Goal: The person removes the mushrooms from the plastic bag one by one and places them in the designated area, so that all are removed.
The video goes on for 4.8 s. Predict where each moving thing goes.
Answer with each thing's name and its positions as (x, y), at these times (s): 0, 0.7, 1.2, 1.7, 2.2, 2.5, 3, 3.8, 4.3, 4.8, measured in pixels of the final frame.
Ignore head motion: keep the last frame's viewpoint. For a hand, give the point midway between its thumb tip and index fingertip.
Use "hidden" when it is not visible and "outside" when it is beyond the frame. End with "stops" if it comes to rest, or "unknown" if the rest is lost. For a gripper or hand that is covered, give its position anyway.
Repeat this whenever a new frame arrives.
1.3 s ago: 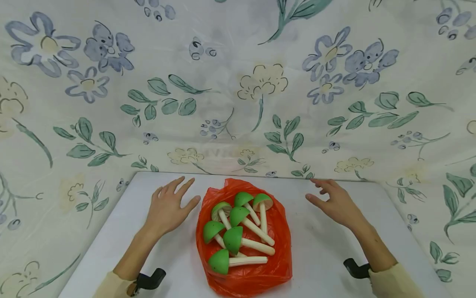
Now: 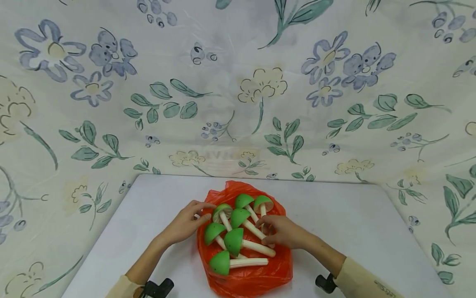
green-capped toy mushroom: (249, 225) (249, 225) (249, 225) (251, 224) (257, 213) (269, 208) (291, 199) (302, 202) stops
right hand: (247, 233) (246, 233) (243, 229) (243, 226) (248, 216) (259, 210) (280, 201) (290, 206) (289, 207) (286, 207)

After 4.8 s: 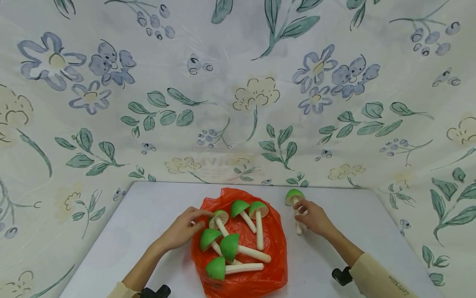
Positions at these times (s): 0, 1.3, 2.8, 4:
green-capped toy mushroom: (242, 249) (242, 249) (246, 241) (284, 205)
right hand: (281, 212) (237, 247) (241, 241) (274, 207)

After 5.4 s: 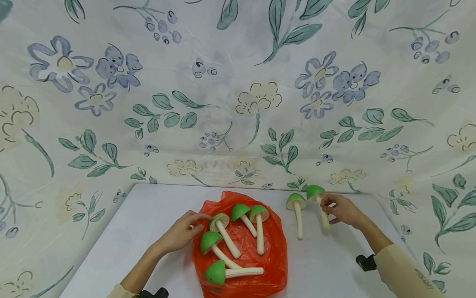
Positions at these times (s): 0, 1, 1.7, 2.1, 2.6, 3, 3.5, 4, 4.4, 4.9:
right hand: (308, 207) (307, 215) (307, 214) (307, 213) (299, 209) (287, 210) (261, 219) (238, 232) (233, 255) (227, 265)

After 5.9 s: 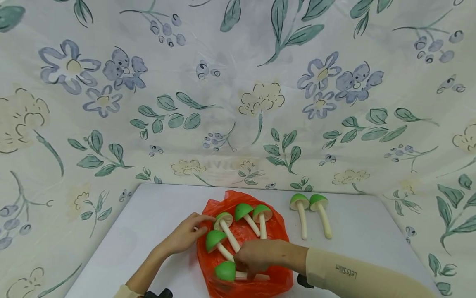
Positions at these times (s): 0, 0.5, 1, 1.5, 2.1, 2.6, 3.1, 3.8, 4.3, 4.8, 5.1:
green-capped toy mushroom: (238, 275) (238, 274) (236, 267) (239, 252) (254, 231) (277, 223) (303, 214) (337, 205) (344, 202) (343, 203) (341, 206)
right hand: (234, 273) (236, 270) (236, 263) (239, 250) (252, 234) (273, 227) (297, 219) (327, 209) (334, 209) (332, 213) (331, 216)

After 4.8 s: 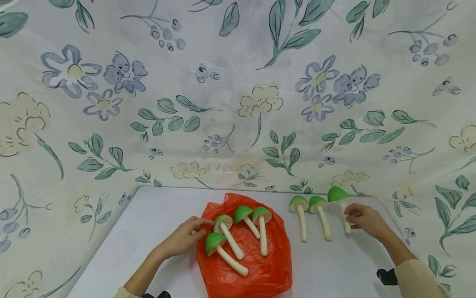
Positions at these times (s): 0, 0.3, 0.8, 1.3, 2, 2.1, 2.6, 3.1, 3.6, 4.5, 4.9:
right hand: (332, 215) (330, 217) (331, 222) (330, 225) (332, 225) (332, 225) (321, 218) (287, 217) (264, 224) (251, 230) (253, 232)

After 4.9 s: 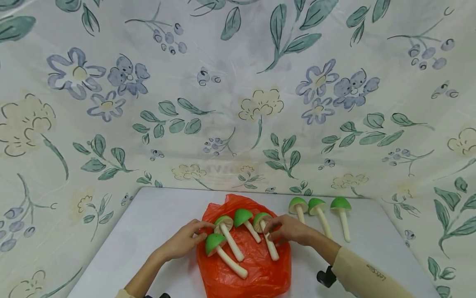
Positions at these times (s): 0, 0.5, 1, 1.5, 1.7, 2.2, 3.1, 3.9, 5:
green-capped toy mushroom: (266, 230) (265, 230) (265, 230) (274, 224) (278, 222) (290, 223) (314, 211) (346, 209) (363, 212)
right hand: (253, 233) (253, 234) (255, 235) (265, 229) (269, 227) (282, 228) (302, 218) (334, 213) (352, 215)

